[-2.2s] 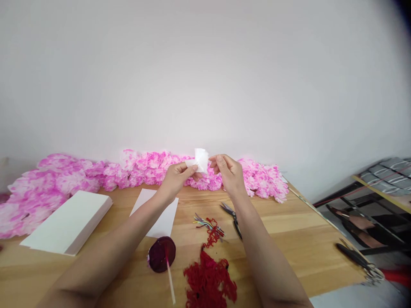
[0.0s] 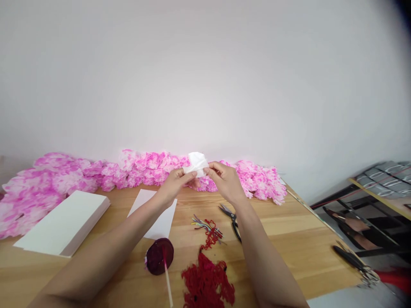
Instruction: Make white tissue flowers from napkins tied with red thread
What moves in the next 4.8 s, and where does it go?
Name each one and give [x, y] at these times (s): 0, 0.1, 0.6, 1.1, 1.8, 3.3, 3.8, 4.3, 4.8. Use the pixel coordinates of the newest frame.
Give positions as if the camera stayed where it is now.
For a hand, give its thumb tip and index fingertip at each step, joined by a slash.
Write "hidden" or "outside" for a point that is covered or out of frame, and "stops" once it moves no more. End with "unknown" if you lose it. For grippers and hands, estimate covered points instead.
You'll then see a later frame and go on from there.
white tissue flower: [197, 164] [200, 164] [195, 164] [197, 165] [199, 168] [208, 171] [201, 174] [205, 170] [202, 172]
left hand: [199, 172]/[198, 182] [197, 171]/[195, 181] [200, 173]/[200, 184] [196, 173]/[197, 182] [198, 172]/[194, 185] [191, 167]/[192, 181] [198, 171]/[192, 191] [192, 166]/[194, 183] [201, 173]/[194, 189]
right hand: [205, 169]/[205, 175] [208, 167]/[206, 171] [202, 172]/[201, 173] [206, 171]/[204, 170] [211, 166]/[209, 169] [215, 159]/[214, 165] [203, 168]/[203, 171] [209, 164]/[208, 167] [209, 164]/[207, 167]

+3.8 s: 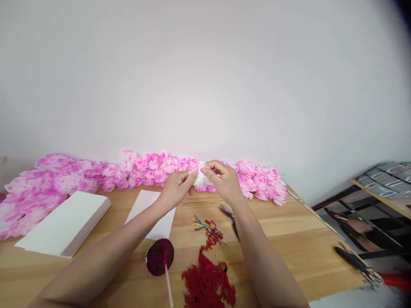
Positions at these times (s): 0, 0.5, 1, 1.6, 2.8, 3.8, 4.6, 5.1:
white tissue flower: [200, 175] [205, 170] [201, 172] [201, 169] [203, 165] [201, 165] [201, 164] [194, 170]
left hand: [198, 172]/[192, 191] [191, 166]/[194, 183] [200, 173]/[194, 189] [195, 169]/[192, 185] [190, 165]/[186, 179] [193, 168]/[190, 176] [191, 166]/[190, 179] [190, 165]/[184, 176]
right hand: [203, 168]/[203, 172] [209, 164]/[207, 167] [208, 164]/[206, 167] [210, 167]/[201, 161] [211, 162]/[212, 175] [208, 166]/[208, 178] [207, 165]/[207, 174] [200, 170]/[196, 170]

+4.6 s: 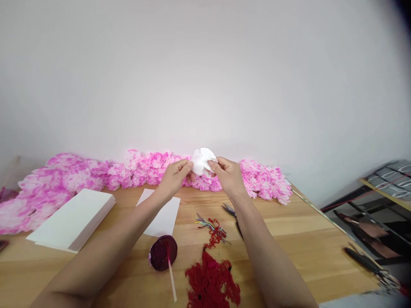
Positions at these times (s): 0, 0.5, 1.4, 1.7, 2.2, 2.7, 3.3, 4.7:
white tissue flower: [204, 161] [197, 167] [197, 169] [197, 173] [207, 166] [213, 162] [203, 166] [198, 166]
left hand: [194, 162]/[193, 176] [193, 161]/[187, 173] [192, 161]/[185, 175] [195, 166]/[186, 178] [186, 156]/[188, 171] [197, 169]/[194, 174] [194, 165]/[190, 171] [195, 165]/[190, 176]
right hand: [209, 161]/[210, 170] [202, 167]/[199, 167] [204, 165]/[199, 164] [200, 167]/[197, 167] [213, 158]/[209, 160] [218, 155]/[215, 159] [210, 159]/[205, 160] [206, 164]/[201, 165]

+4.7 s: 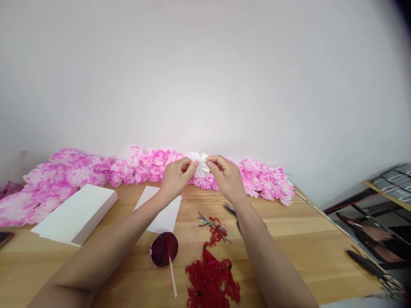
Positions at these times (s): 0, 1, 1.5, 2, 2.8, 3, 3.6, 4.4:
white tissue flower: [200, 164] [204, 166] [206, 164] [204, 164] [203, 162] [209, 160] [208, 161] [172, 183]
left hand: [198, 163]/[192, 174] [188, 153]/[189, 168] [202, 164]/[196, 182] [196, 159]/[193, 172] [204, 168]/[201, 169] [202, 168]/[196, 173] [173, 166]/[172, 173] [169, 193]/[170, 192]
right hand: [208, 162]/[203, 163] [212, 159]/[208, 161] [214, 159]/[209, 160] [220, 152]/[211, 152] [208, 160]/[208, 168] [214, 158]/[215, 167] [213, 158]/[215, 167] [178, 180]/[180, 185]

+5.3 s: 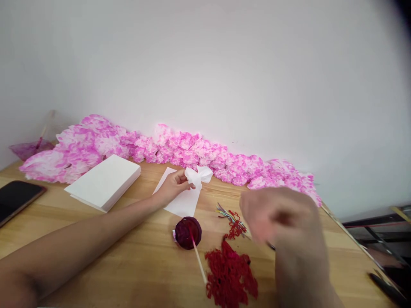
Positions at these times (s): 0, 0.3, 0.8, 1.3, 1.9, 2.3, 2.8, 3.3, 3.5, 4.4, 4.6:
white tissue flower: [198, 176] [199, 180] [201, 183] [200, 181] [204, 187] [202, 183] [204, 183] [210, 191] stops
left hand: [197, 184]/[193, 182] [199, 187]/[196, 182] [198, 190]/[196, 186] [197, 188]/[195, 186] [198, 191]/[194, 190] [197, 186]/[193, 186] [191, 176]/[192, 173] [210, 184]/[209, 184] [207, 184]/[206, 187] [203, 185]/[202, 187] [203, 185]/[202, 188]
right hand: [235, 197]/[238, 211] [212, 174]/[209, 166] [209, 175]/[208, 177] [209, 177]/[206, 173] [211, 183]/[213, 188] [212, 184]/[209, 177] [212, 184]/[215, 189] [214, 181]/[213, 188] [215, 181]/[209, 186] [211, 187]/[207, 187] [210, 187]/[207, 187]

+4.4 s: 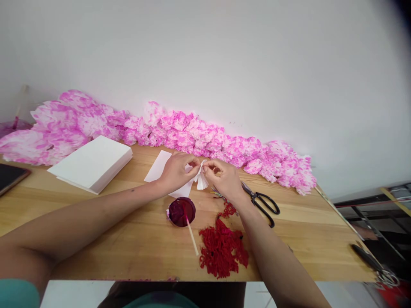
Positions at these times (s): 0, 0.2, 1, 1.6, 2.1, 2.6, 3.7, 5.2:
left hand: [198, 166]/[197, 169] [197, 166]/[197, 169] [200, 168]/[199, 171] [201, 165]/[202, 154] [197, 161]/[196, 162] [200, 164]/[199, 166] [203, 170]/[203, 170] [201, 170]/[201, 172]
right hand: [206, 167]/[202, 168] [205, 167]/[202, 168] [205, 168]/[199, 167] [207, 167]/[200, 164] [222, 189]/[212, 184] unknown

